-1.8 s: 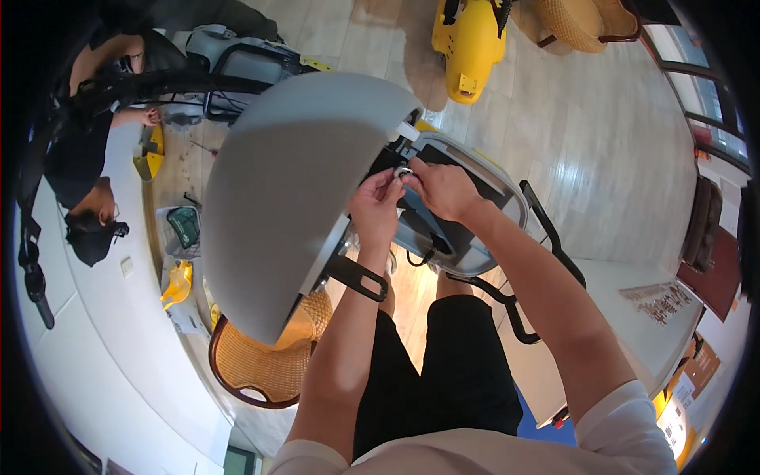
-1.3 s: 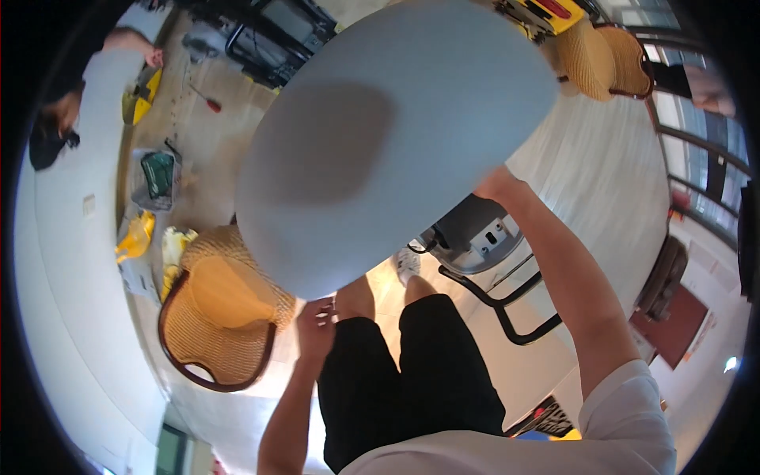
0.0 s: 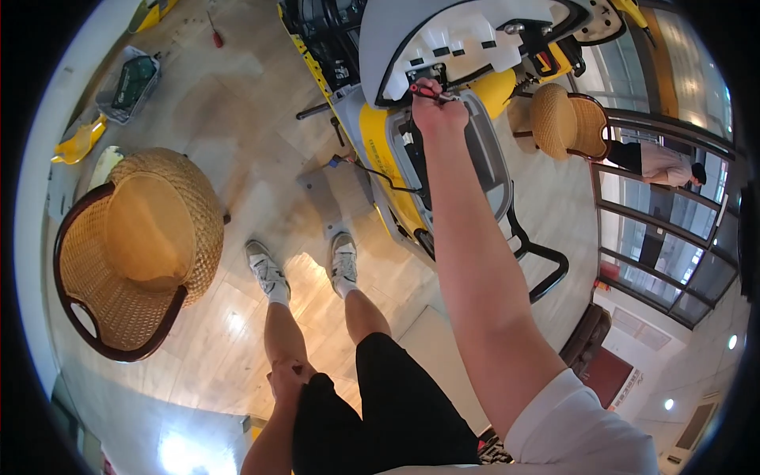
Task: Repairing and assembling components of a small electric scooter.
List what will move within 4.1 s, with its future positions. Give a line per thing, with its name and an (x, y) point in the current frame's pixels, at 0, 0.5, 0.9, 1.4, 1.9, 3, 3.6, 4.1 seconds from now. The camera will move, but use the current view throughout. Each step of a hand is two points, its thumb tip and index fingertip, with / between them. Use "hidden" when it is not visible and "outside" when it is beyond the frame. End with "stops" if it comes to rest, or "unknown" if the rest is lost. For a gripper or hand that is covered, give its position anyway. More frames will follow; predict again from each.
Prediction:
ratchet wrench with red and black handle: (432, 94) (471, 124) (464, 116) (465, 100) (426, 105) (467, 101) (466, 101) (464, 114)
right hand: (459, 101)/(442, 89) (459, 105)/(454, 106) (456, 100)/(452, 100) (451, 101)/(450, 98) (459, 100)/(445, 96) (457, 102)/(452, 92) (459, 105)/(450, 96) (452, 108)/(450, 101)

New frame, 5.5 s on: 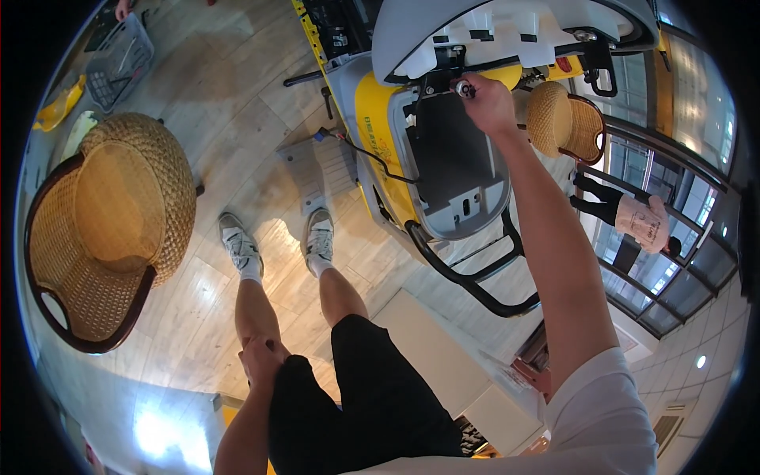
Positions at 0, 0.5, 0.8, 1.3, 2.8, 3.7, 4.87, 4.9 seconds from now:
ratchet wrench with red and black handle: (469, 91) (482, 92) (485, 90) (477, 89) (489, 94) (495, 88) (478, 93) (479, 94)
left hand: (275, 344)/(270, 344) (276, 343)/(272, 344) (273, 343)/(271, 344) (276, 342)/(271, 345) (277, 344)/(271, 345) (339, 316)/(336, 312) (357, 295)/(349, 287) (358, 295)/(349, 287)
right hand: (460, 91)/(455, 79) (466, 90)/(473, 81) (468, 95)/(468, 80) (463, 96)/(463, 79) (473, 92)/(485, 89) (489, 100)/(476, 78) (490, 77)/(475, 78) (492, 79)/(477, 78)

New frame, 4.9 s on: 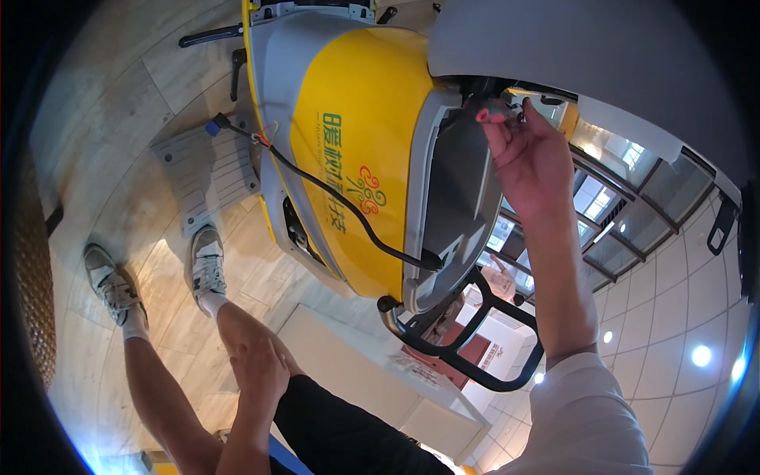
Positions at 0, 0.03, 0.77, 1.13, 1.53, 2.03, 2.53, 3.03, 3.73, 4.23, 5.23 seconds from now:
ratchet wrench with red and black handle: (501, 116) (502, 118) (525, 126) (529, 128) (520, 122) (481, 157) (494, 128) (532, 126) (518, 122) (512, 124) (507, 124)
right hand: (527, 103)/(507, 96) (528, 105)/(509, 96) (504, 139)/(511, 106) (506, 139)/(508, 105) (503, 132)/(507, 110) (520, 109)/(506, 105) (535, 115)/(523, 105) (501, 119)/(511, 109) (487, 111)/(499, 99) (495, 112)/(500, 99) (492, 115)/(494, 106)

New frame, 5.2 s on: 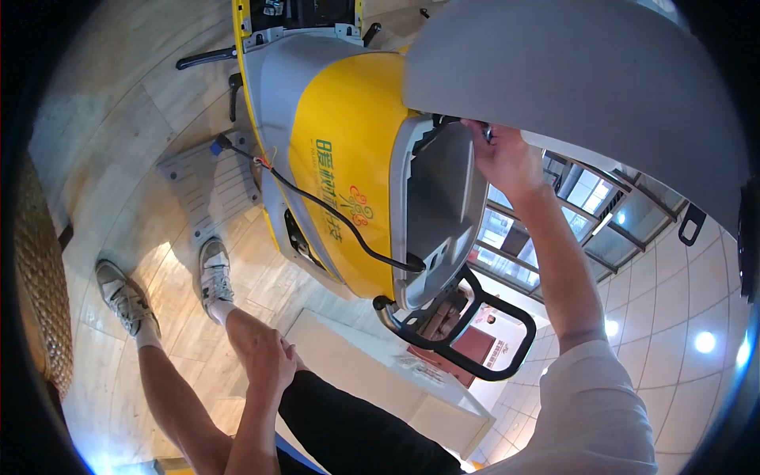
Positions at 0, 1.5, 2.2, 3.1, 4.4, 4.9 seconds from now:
ratchet wrench with red and black handle: (487, 133) (490, 137) (492, 139) (479, 117) (585, 326) (505, 461)
left hand: (291, 348)/(279, 342) (293, 344)/(282, 341) (294, 343)/(283, 339) (293, 344)/(283, 339) (223, 469)/(208, 462) (490, 466)/(486, 445)
right hand: (472, 125)/(474, 116) (470, 125)/(474, 116) (470, 123)/(474, 113) (472, 121)/(476, 114) (575, 344)/(582, 327) (509, 457)/(525, 434)

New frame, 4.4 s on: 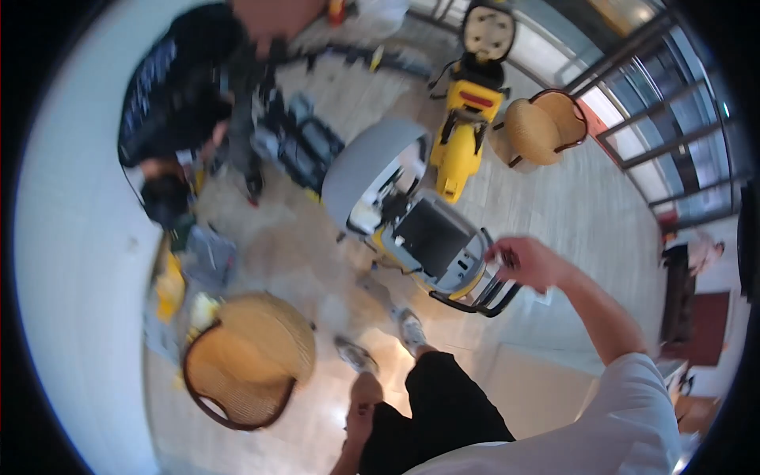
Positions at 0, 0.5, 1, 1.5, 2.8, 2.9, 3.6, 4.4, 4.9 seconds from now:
ratchet wrench with red and black handle: (505, 259) (552, 409) (588, 382) (614, 373) (670, 342) (671, 342) (686, 341) (682, 373) (674, 376)
small metal socket: hidden hidden hidden (632, 375) (678, 345) (678, 345) (682, 365) (685, 379) (680, 383)
left hand: (374, 406)/(368, 404) (515, 405)/(520, 387) (598, 390)/(599, 380) (629, 366)/(626, 367) (678, 344)/(677, 344) (677, 344)/(677, 344) (691, 342)/(691, 344) (686, 378)/(684, 381) (678, 378)/(676, 378)
right hand: (500, 276)/(491, 263) (568, 412)/(578, 383) (602, 401)/(612, 386) (637, 380)/(638, 375) (679, 346)/(677, 342) (680, 345)/(677, 341) (690, 344)/(692, 338) (685, 381)/(684, 376) (680, 385)/(679, 382)

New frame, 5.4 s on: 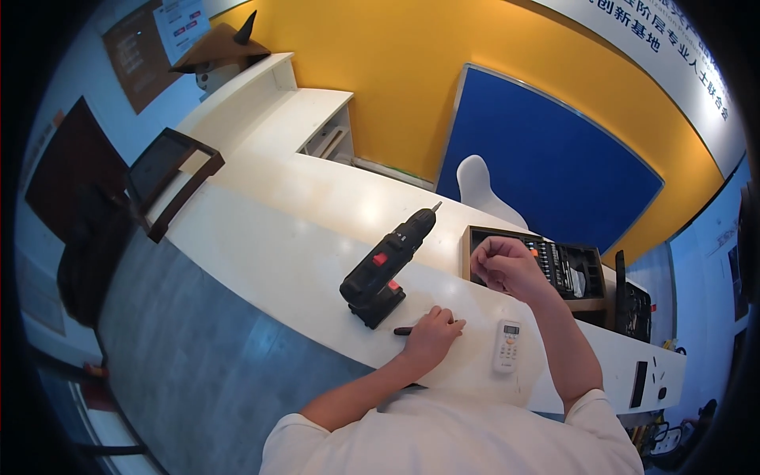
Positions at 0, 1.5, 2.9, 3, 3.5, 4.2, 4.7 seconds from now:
black cordless drill: (382, 268) (384, 259) (383, 254) (387, 251) (386, 254) (383, 261) (378, 265)
thin metal screwdriver bit: (437, 207) hidden hidden hidden (457, 243) (534, 287) (568, 356)
left hand: (457, 335)/(462, 323) (416, 254)/(404, 251) (407, 243)/(403, 240) (407, 242)/(403, 240) (410, 247)/(405, 244) (398, 255)/(397, 250) (389, 253)/(389, 249)
right hand: (486, 261)/(482, 257) (430, 251)/(437, 250) (437, 252)/(439, 244) (430, 258)/(441, 246) (435, 258)/(435, 243) (532, 287)/(530, 291) (558, 363)/(558, 359)

